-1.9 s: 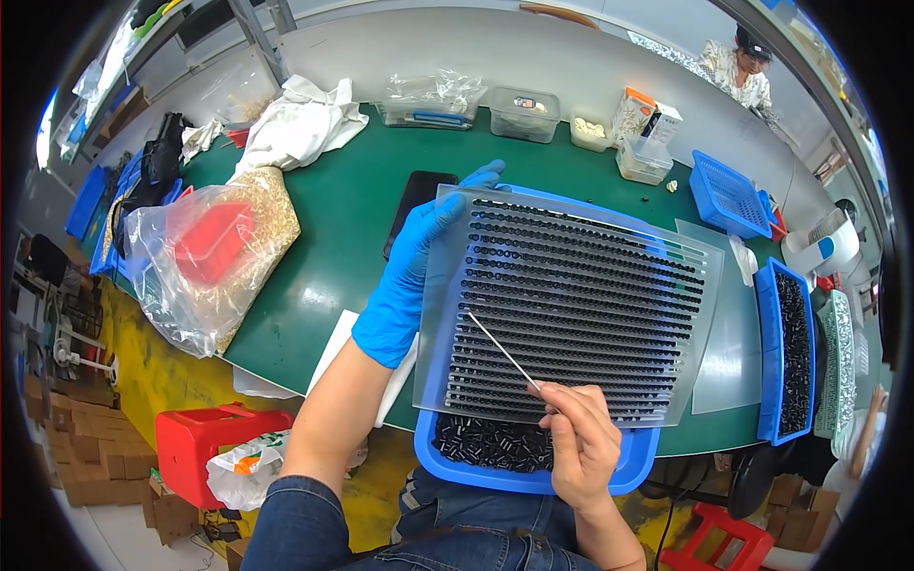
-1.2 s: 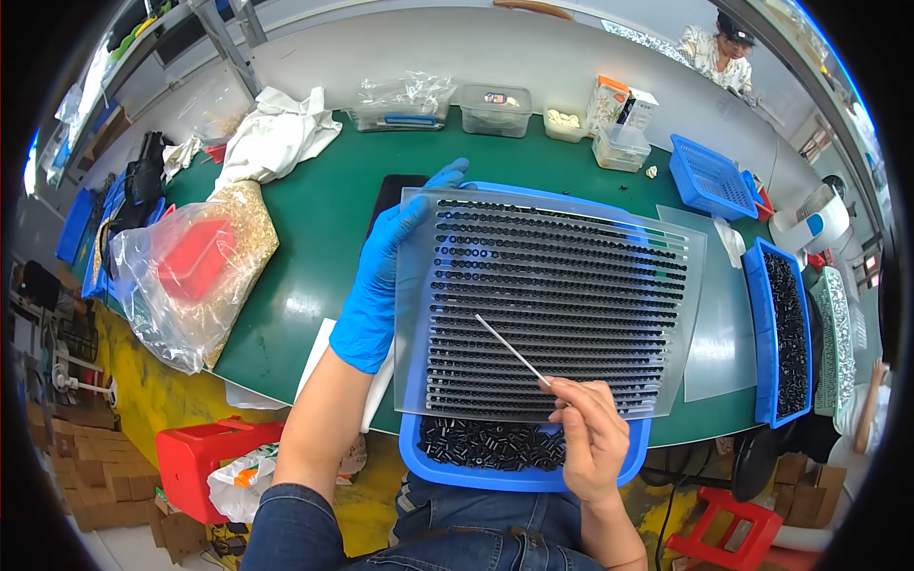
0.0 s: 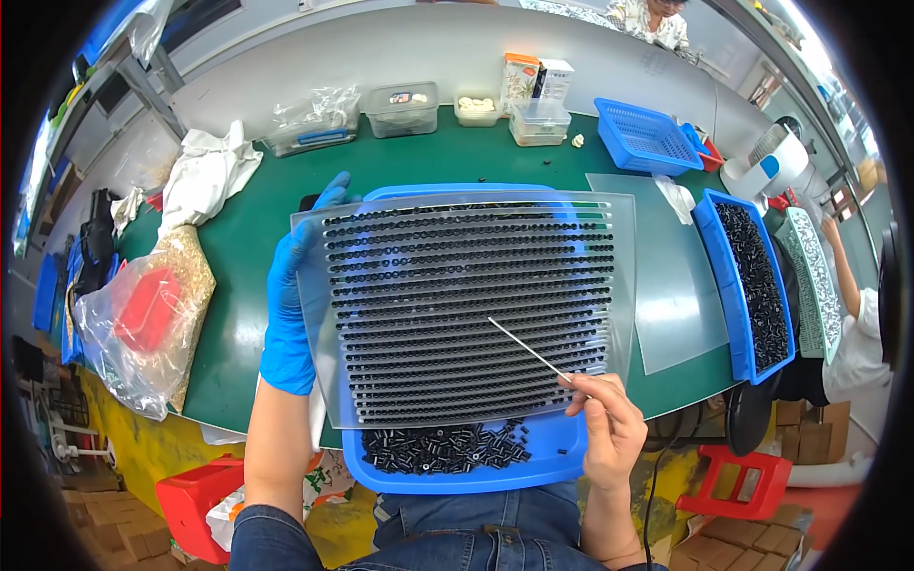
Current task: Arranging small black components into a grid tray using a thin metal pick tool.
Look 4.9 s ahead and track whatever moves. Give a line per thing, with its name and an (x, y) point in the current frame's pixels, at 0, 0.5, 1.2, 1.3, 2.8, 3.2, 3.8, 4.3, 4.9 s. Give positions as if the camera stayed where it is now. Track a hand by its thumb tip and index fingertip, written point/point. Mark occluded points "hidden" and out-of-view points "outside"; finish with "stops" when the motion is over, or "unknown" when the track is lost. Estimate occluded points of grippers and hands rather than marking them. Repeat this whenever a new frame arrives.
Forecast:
thin metal pick: (531, 351) (585, 345) (609, 342) (608, 342) (639, 339) (619, 346) (540, 371) (595, 358) (633, 353)
left hand: (302, 220)/(344, 190) (293, 220)/(330, 185) (287, 223)/(323, 188) (288, 224)/(324, 189) (274, 227)/(308, 190) (277, 228)/(309, 188) (279, 226)/(315, 185) stops
right hand: (582, 399)/(568, 379) (637, 386)/(622, 367) (654, 382)/(639, 365) (655, 384)/(640, 366) (682, 381)/(670, 364) (671, 384)/(657, 368) (597, 407)/(584, 391) (640, 400)/(628, 382) (673, 396)/(662, 380)

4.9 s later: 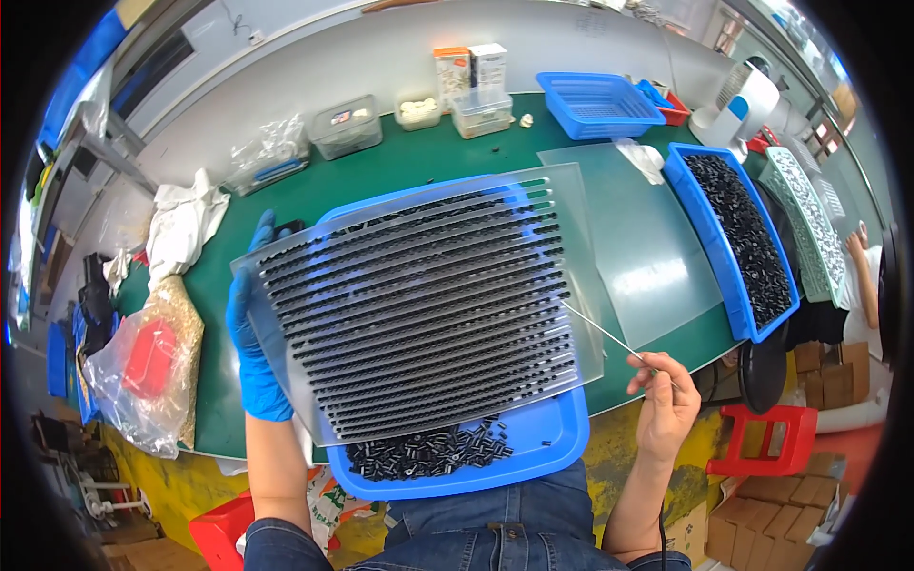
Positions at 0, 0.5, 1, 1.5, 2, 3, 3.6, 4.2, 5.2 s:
thin metal pick: (604, 333) (430, 383) (500, 362) (531, 352) (408, 388) (402, 379) (445, 371) (403, 385) (357, 387)
left hand: (235, 267)/(269, 221) (245, 263)/(283, 224) (247, 263)/(285, 223) (246, 263)/(284, 224) (254, 259)/(290, 221) (258, 261)/(290, 221) (262, 255)/(299, 220) (260, 256)/(303, 218) unknown
right hand: (654, 373)/(640, 357) (493, 423)/(483, 409) (555, 400)/(543, 383) (590, 394)/(577, 375) (474, 431)/(463, 414) (462, 423)/(445, 406) (499, 419)/(485, 403) (456, 432)/(439, 418) (421, 429)/(400, 416)

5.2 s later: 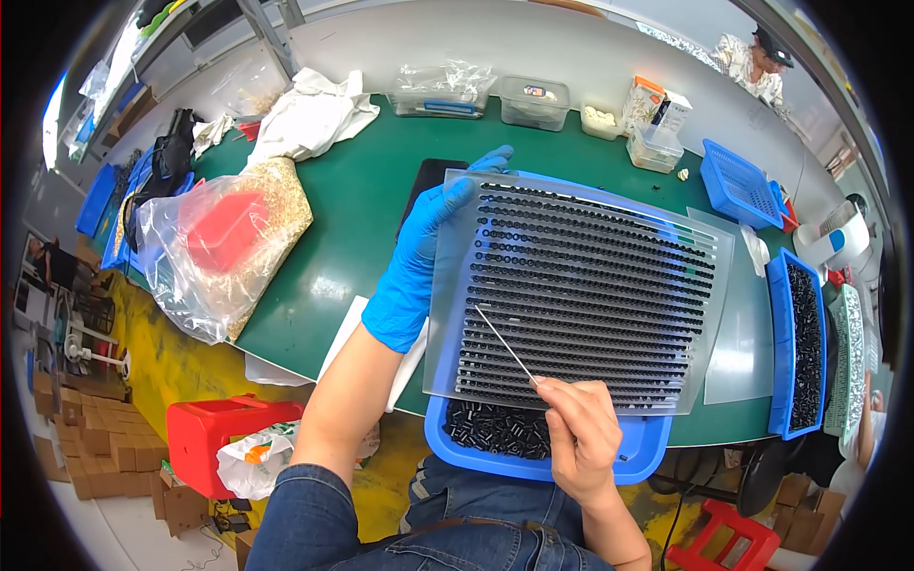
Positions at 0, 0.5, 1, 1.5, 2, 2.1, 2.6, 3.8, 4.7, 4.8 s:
clear slotted grid tray with black components: (587, 288) (586, 289) (587, 290) (588, 290) (586, 291) (586, 291) (586, 294) (584, 297) (575, 298) (571, 298)
thin metal pick: (507, 347) (510, 359) (541, 359) (541, 360) (539, 359) (538, 359) (556, 362) (553, 362) (657, 377) (668, 379)
right hand: (552, 407)/(544, 389) (552, 417)/(545, 397) (573, 417)/(573, 394) (580, 415)/(573, 397) unknown

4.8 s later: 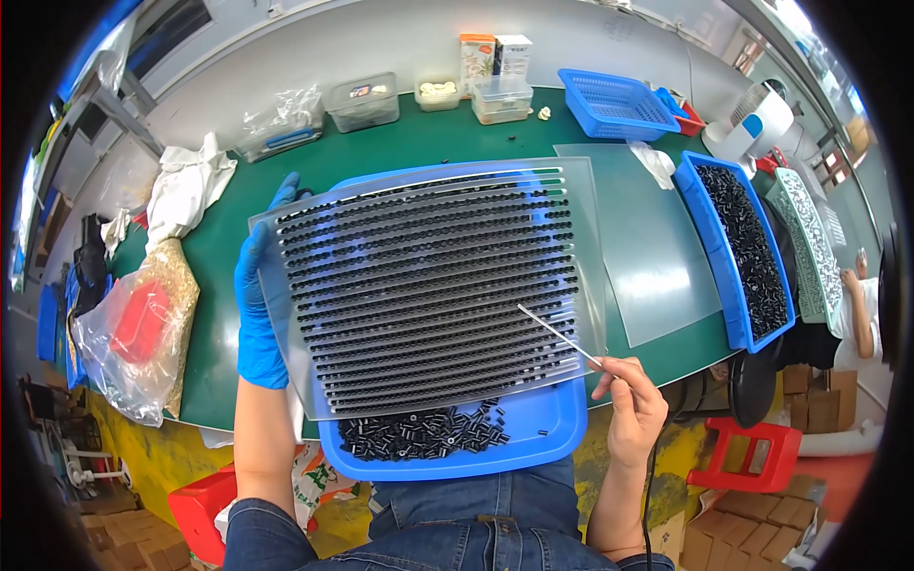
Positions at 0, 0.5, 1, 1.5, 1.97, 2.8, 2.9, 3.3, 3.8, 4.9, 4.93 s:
clear slotted grid tray with black components: (430, 287) (429, 283) (425, 283) (424, 276) (419, 277) (424, 265) stops
thin metal pick: (563, 338) (606, 330) (603, 325) (540, 339) (596, 325) (621, 331) (620, 336) (609, 351) (581, 340) (600, 344) (601, 343)
left hand: (261, 221)/(299, 185) (256, 219)/(291, 184) (251, 223)/(288, 187) (247, 220)/(281, 184) (247, 219)/(283, 185) (230, 218)/(270, 171) (226, 217)/(264, 168) (232, 204)/(281, 147) (229, 202)/(278, 159) (229, 209)/(272, 171) (229, 209)/(271, 171)
right hand: (611, 381)/(600, 361) (649, 374)/(638, 355) (646, 374)/(634, 356) (595, 380)/(582, 364) (644, 365)/(632, 350) (665, 386)/(658, 363) (661, 390)/(655, 366) (646, 401)/(640, 377) (625, 390)/(612, 369) (641, 392)/(631, 371) (644, 391)/(633, 370)

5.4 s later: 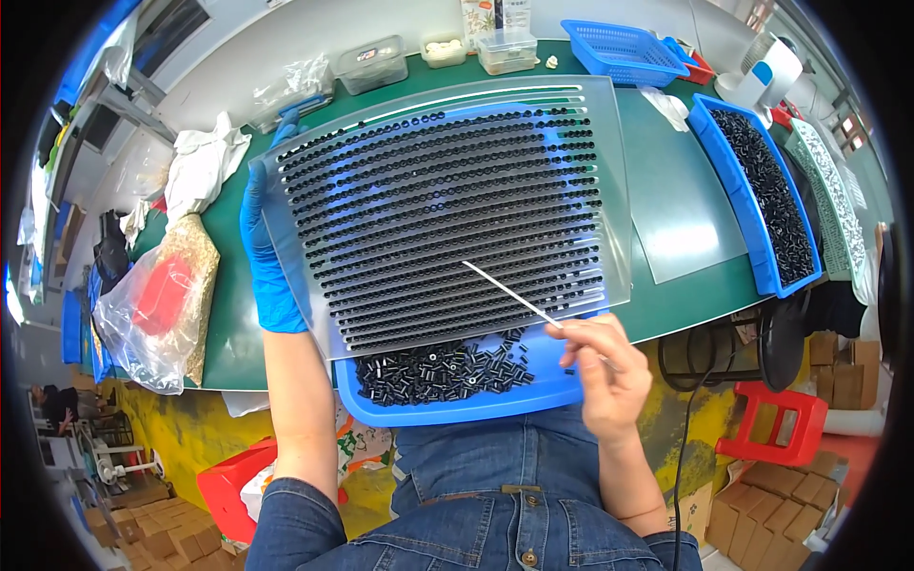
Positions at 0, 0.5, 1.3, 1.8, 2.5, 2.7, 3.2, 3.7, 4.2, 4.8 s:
thin metal pick: (513, 295) (529, 286) (563, 278) (434, 304) (517, 286) (426, 311) (371, 312) (428, 300) (469, 293) (378, 320)
left hand: (251, 159)/(295, 124) (254, 160)/(296, 127) (258, 158)/(303, 127) (263, 160)/(304, 125) (269, 158)/(309, 127) (271, 158)/(307, 125) (272, 158)/(307, 123) (273, 158)/(307, 122) (274, 158)/(305, 123) (272, 158)/(314, 129)
right hand: (585, 344)/(567, 324) (586, 336)/(570, 312) (626, 333)/(611, 311) (493, 357)/(480, 335) (570, 342)/(559, 318) (494, 359)/(481, 336) (428, 362)/(410, 340) (489, 345)/(472, 327) (525, 346)/(509, 324) (440, 366)/(419, 349)

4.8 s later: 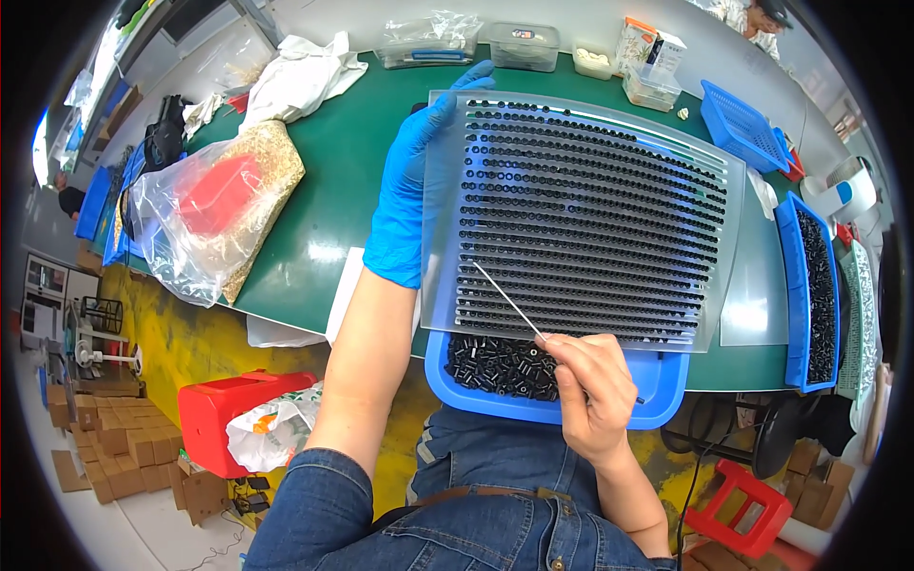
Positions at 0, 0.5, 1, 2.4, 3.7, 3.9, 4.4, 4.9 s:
clear slotted grid tray with black components: (587, 218) (588, 220) (587, 220) (585, 220) (581, 226) (576, 228) (567, 224) (562, 221)
thin metal pick: (510, 301) (566, 309) (540, 305) (586, 317) (669, 326) (654, 324) (687, 328) (703, 331)
left hand: (449, 91)/(492, 83) (449, 91)/(493, 83) (450, 91)/(491, 84) (445, 90)/(479, 78) (431, 89)/(471, 81) (424, 89)/(467, 81) (429, 88)/(456, 78) (418, 90)/(445, 78)
right hand: (558, 364)/(548, 343) (610, 368)/(602, 347) (593, 367)/(585, 347) (631, 379)/(622, 359) (694, 387)/(690, 365) (687, 384)/(684, 364) (716, 381)/(710, 362) (732, 382)/(724, 362)

